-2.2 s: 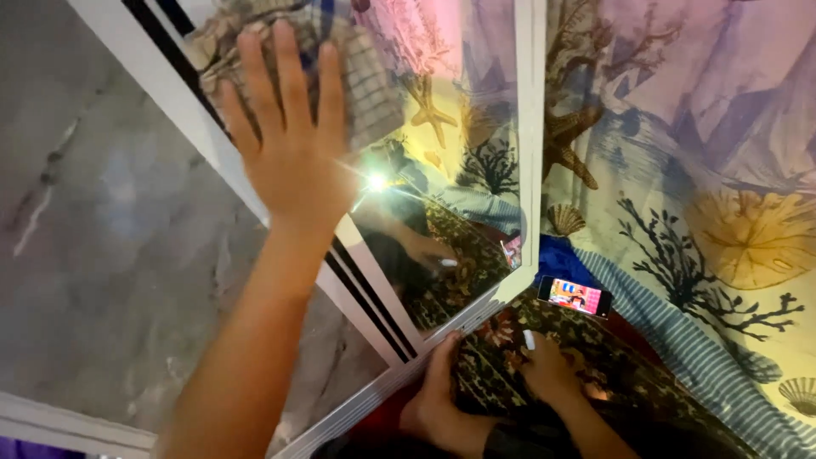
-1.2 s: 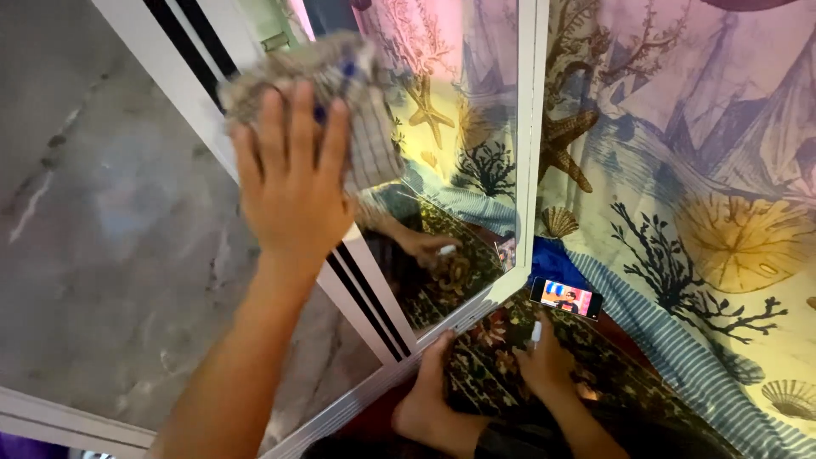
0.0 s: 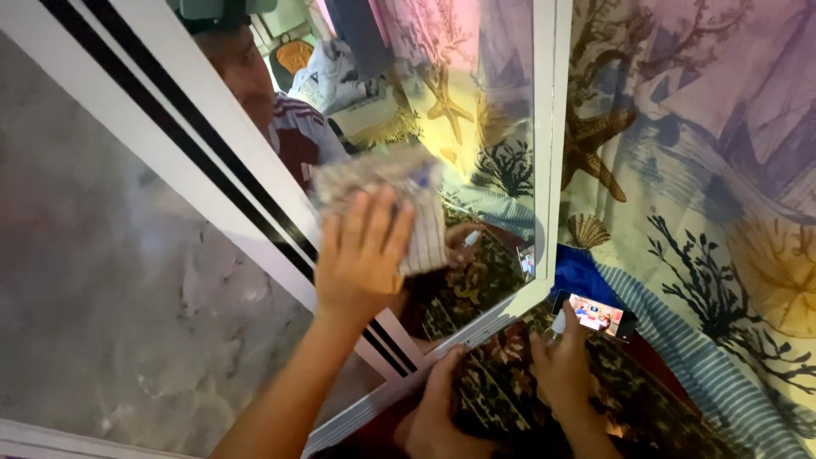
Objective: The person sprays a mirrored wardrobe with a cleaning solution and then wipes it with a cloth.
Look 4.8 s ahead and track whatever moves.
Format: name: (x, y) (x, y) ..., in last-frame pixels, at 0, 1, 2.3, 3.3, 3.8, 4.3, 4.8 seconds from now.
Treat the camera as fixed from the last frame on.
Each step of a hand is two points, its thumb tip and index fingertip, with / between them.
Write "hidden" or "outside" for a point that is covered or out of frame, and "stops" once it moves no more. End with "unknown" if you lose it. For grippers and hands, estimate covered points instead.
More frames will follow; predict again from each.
checkered cloth: (385, 208) (420, 248) (351, 143) (407, 289) (240, 148) (151, 123) (256, 270)
small spray bottle: (558, 325) (542, 327) hidden (553, 371) (562, 368) (565, 366) (552, 369)
left hand: (395, 240)/(404, 203) (405, 277)/(427, 242) (358, 188)/(367, 138) (405, 324)/(406, 292) (270, 201)/(238, 141) (177, 153)/(115, 92) (272, 288)/(264, 260)
right hand: (534, 331)/(570, 301) (532, 343)/(542, 302) (541, 373)/(554, 339) (544, 375)/(550, 368) (546, 375)/(555, 367) (549, 376)/(555, 379) (546, 370)/(555, 364)

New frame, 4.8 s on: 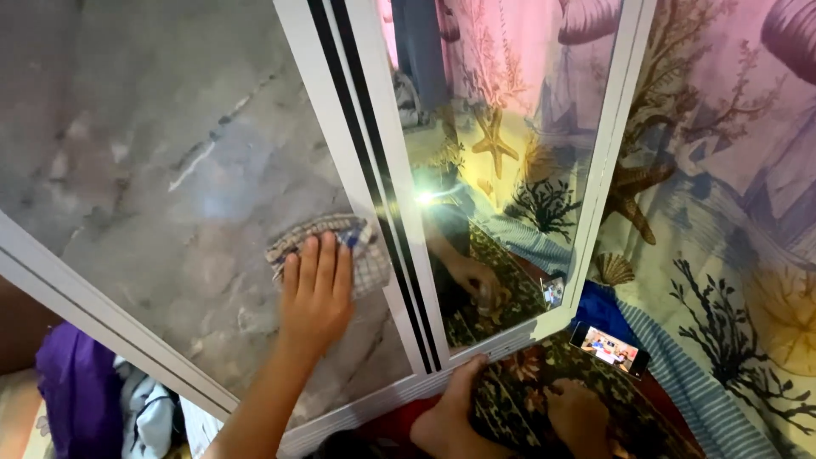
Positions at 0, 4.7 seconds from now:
checkered cloth: (331, 255) (377, 427)
left hand: (341, 273)/(340, 247) (385, 438)/(396, 427)
right hand: (548, 393)/(556, 389) (433, 249)/(432, 219)

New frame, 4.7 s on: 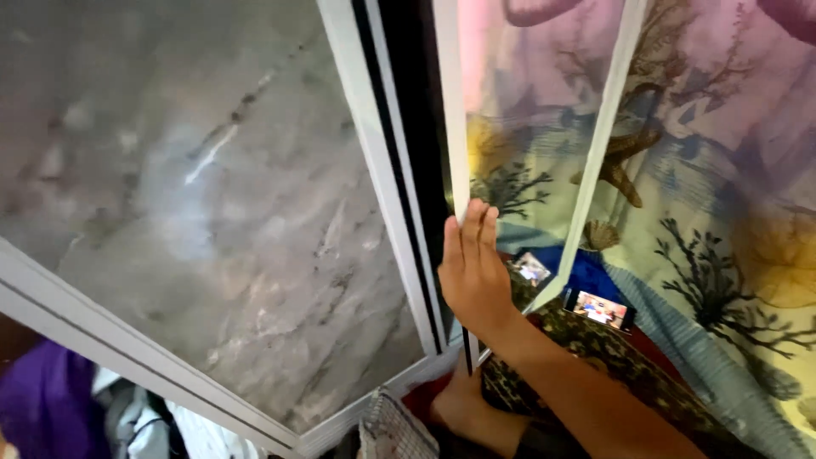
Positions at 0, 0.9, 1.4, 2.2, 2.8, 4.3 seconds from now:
checkered cloth: (393, 430) (421, 438) (423, 397) outside (599, 281) (507, 300)
mirrored wardrobe door: (529, 166) (569, 191) (606, 188) (659, 89) (552, 126) (531, 147)
left hand: (403, 440)/(411, 426) (474, 328)/(487, 329) (412, 412)/(404, 387) outside/(795, 196) (598, 323)/(572, 266) (514, 342)/(497, 301)
right hand: (455, 245)/(458, 214) (538, 375)/(569, 329) (550, 384)/(577, 355) (575, 385)/(602, 365) (508, 401)/(522, 368) (575, 382)/(591, 346)

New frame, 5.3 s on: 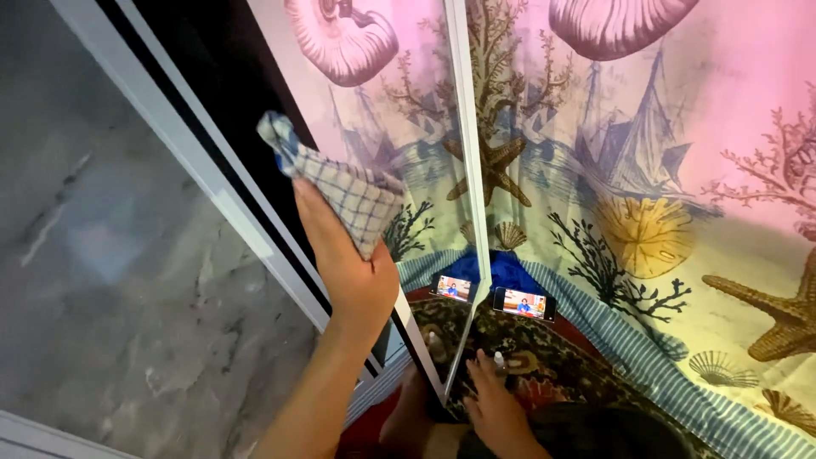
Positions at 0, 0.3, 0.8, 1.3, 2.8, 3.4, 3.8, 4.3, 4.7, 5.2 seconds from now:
checkered cloth: (342, 191) (343, 231) (362, 284) (318, 123) (344, 222) (382, 285) (392, 321) (346, 221) (353, 261) (405, 317)
mirrored wardrobe door: (408, 166) (393, 172) (394, 171) (415, 179) (391, 164) (394, 170) (387, 176) (405, 167) (399, 172) (410, 179)
left hand: (365, 230)/(301, 183) (366, 260)/(310, 224) (382, 314)/(333, 285) (389, 180)/(278, 114) (366, 267)/(328, 227) (395, 314)/(373, 286) (404, 351)/(378, 322) (375, 265)/(326, 215) (388, 296)/(338, 263) (423, 346)/(392, 313)
right hand: (466, 398)/(467, 356) (471, 395)/(474, 356) (474, 388)/(481, 349) (473, 386)/(482, 346) (478, 379)/(495, 340) (478, 376)/(493, 335) (481, 374)/(487, 336) (492, 371)/(493, 341) (490, 374)/(493, 342) (494, 379)/(498, 350)

